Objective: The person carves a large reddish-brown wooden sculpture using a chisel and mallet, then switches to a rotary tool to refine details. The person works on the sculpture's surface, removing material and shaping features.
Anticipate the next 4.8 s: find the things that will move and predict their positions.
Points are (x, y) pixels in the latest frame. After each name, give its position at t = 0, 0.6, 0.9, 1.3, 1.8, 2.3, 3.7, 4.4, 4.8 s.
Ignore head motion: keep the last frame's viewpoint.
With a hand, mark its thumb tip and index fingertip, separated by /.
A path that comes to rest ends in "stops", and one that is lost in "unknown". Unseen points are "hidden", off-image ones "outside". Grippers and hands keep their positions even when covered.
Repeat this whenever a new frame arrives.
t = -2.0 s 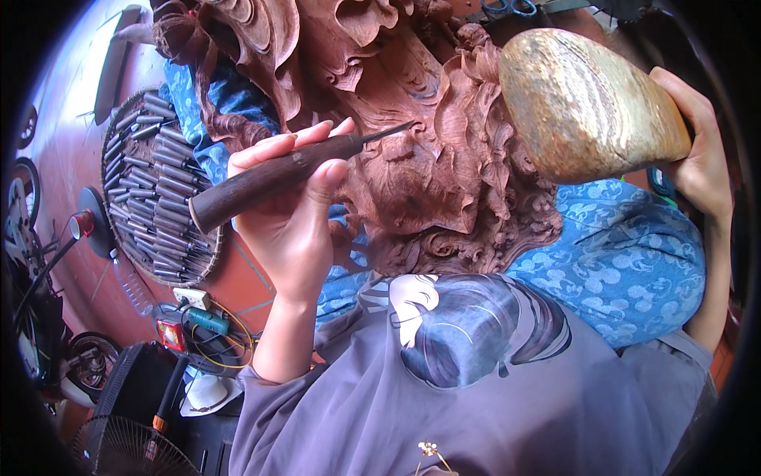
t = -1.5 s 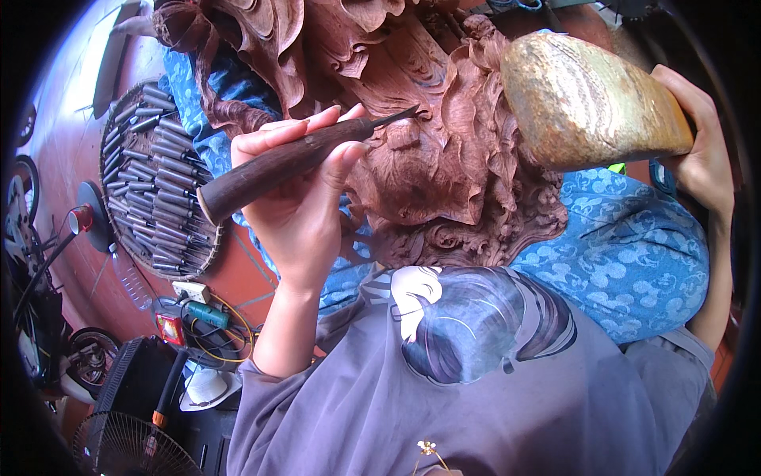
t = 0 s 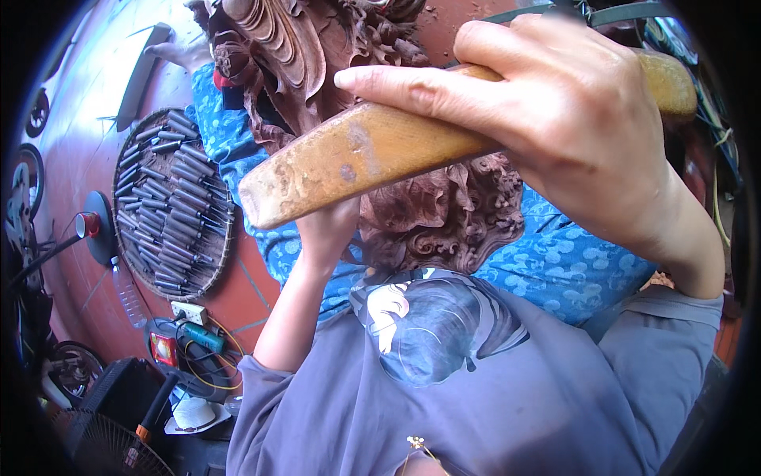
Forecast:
curved wooden mallet: (464, 125) (651, 151) (649, 135) (645, 137) (654, 131) (658, 157) (648, 196) (625, 191) (638, 194)
narrow chisel with dark wooden handle: hidden (501, 199) (507, 170) (481, 143) (471, 137) (452, 153) (447, 163) (429, 167) (537, 237)
left hand: (353, 176)/(343, 157) (583, 235)/(564, 193) (581, 174)/(541, 181) (547, 131)/(526, 154) (532, 122)/(514, 143) (496, 144)/(485, 160) (482, 159)/(469, 170) (427, 146)/(444, 161) (567, 268)/(546, 236)
right hand: (521, 128)/(413, 65) (588, 128)/(607, 106) (585, 136)/(598, 108) (574, 124)/(589, 107) (578, 121)/(592, 106) (596, 95)/(601, 89) (584, 128)/(597, 119) (599, 115)/(608, 112) (600, 162)/(624, 149)

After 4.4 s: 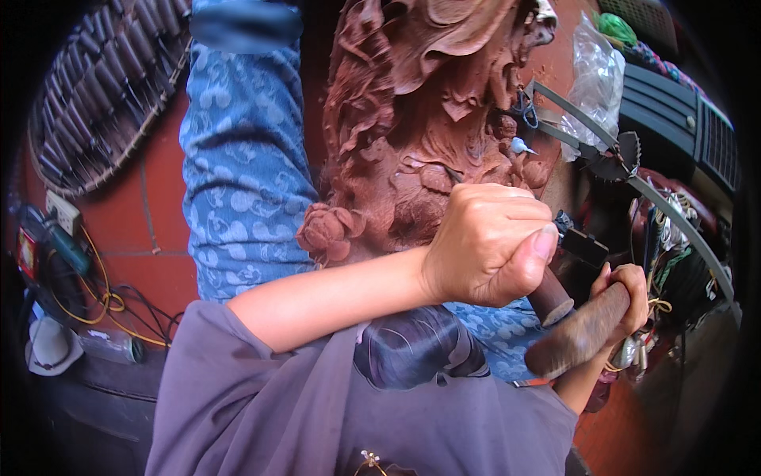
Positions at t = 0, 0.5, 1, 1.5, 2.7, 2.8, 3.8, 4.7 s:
curved wooden mallet: (589, 327) (595, 333) (600, 328) (582, 315) (571, 312) (574, 312) (571, 310) (555, 295)
narrow chisel with dark wooden handle: (514, 252) (519, 329) (478, 349) (346, 371) hidden hidden hidden hidden
left hand: (538, 244)/(524, 253) (533, 364)/(529, 334) (491, 380)/(489, 358) (406, 431)/(391, 382) outside outside outside (114, 87)/(101, 108)
right hand: (605, 268)/(616, 277) (579, 292)/(604, 301) (588, 286)/(611, 297) (584, 276)/(603, 281) (574, 304)/(594, 282) (575, 304)/(594, 283) (571, 306)/(591, 283) (569, 283)/(580, 270)

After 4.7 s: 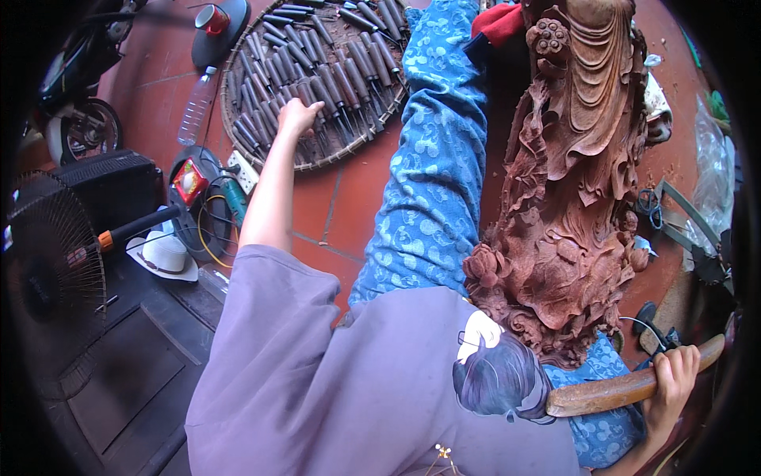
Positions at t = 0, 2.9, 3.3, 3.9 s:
curved wooden mallet: (636, 384) hidden (608, 382) (674, 266)
left hand: (322, 103)/(306, 114) (574, 214)/(581, 182) (590, 237)/(605, 211) (599, 243)/(605, 226)

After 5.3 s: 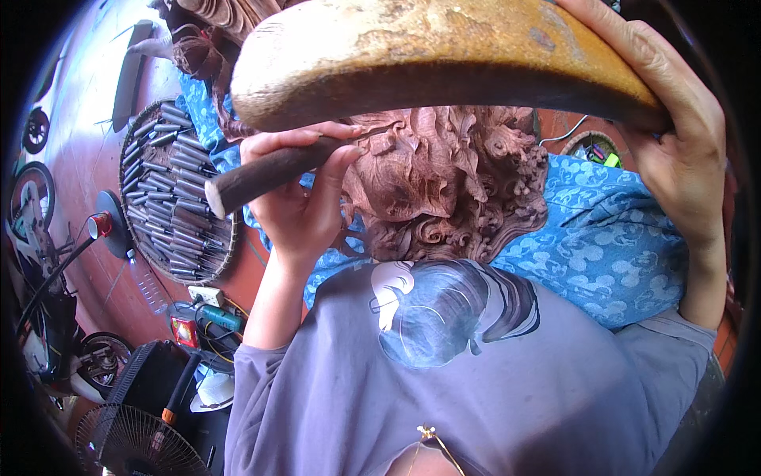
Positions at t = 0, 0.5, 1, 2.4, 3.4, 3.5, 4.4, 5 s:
curved wooden mallet: (464, 59) (471, 65) (540, 92) (661, 190) (665, 194) (669, 194) (646, 234) (634, 240)
flared-blade chisel with dark wooden handle: (309, 156) (323, 147) hidden (441, 225) (456, 245) (487, 233) (466, 226) (446, 224)
left hand: (352, 151)/(303, 132) (364, 145)/(332, 124) (380, 127)/(372, 106) (452, 302)/(458, 283) (515, 355)/(483, 316) (529, 356)/(501, 323) (487, 315)/(483, 293) (460, 313)/(458, 291)
right hand: (620, 106)/(580, 31) (616, 113)/(575, 40) (637, 110)/outside (621, 136)/(652, 121) (625, 158)/(656, 142) (626, 156)/(656, 138) (614, 165)/(640, 155) (605, 163)/(634, 149)

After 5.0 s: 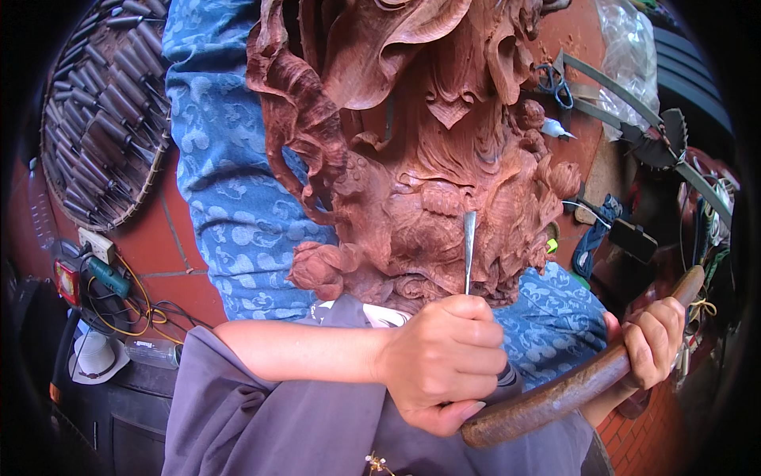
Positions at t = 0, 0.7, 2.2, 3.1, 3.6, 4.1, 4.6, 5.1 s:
curved wooden mallet: (601, 375) (590, 402) (588, 401) (600, 405) (598, 406) (590, 406) (593, 404) (592, 412)
left hand: (468, 405)/(465, 382) (466, 411)/(468, 384) (485, 399)/(472, 379) (485, 408)/(480, 388) (482, 402)/(478, 380) (474, 393)/(471, 371) (464, 407)/(464, 380) (468, 395)/(453, 372)
right hand: (604, 313)/(630, 323) (620, 334)/(629, 360) (626, 334)/(630, 361) (625, 330)/(636, 358) (622, 331)/(635, 357) (630, 339)/(630, 371) (625, 336)/(628, 371) (624, 335)/(631, 364)

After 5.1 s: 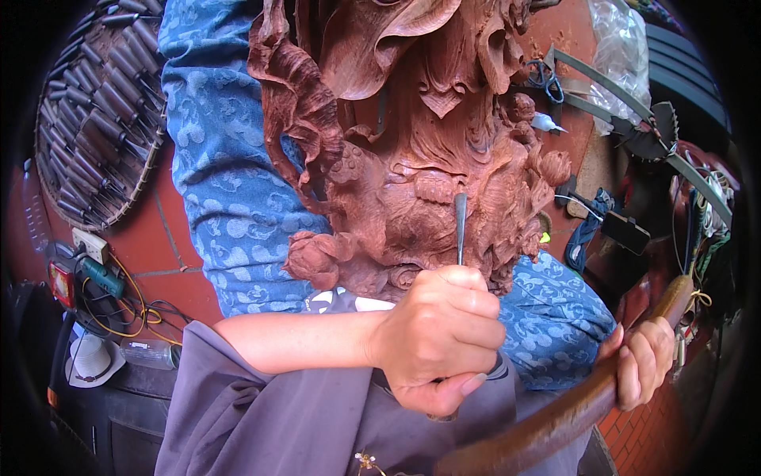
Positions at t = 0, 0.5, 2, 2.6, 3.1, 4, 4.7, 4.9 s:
curved wooden mallet: (591, 399) (581, 396) (591, 392) (582, 390) (579, 393) (595, 389) (576, 383) (582, 390)
left hand: (467, 383)/(451, 360) (458, 377)/(442, 353) (471, 392)/(452, 362) (458, 380)/(438, 350) (458, 371)/(438, 342) (480, 407)/(461, 373) (471, 371)/(446, 346) (480, 367)/(450, 342)
right hand: (620, 321)/(628, 349) (618, 316)/(620, 345) (611, 316)/(623, 348) (614, 314)/(619, 345) (609, 319)/(608, 353) (617, 309)/(629, 339) (619, 306)/(625, 337) (613, 313)/(619, 342)

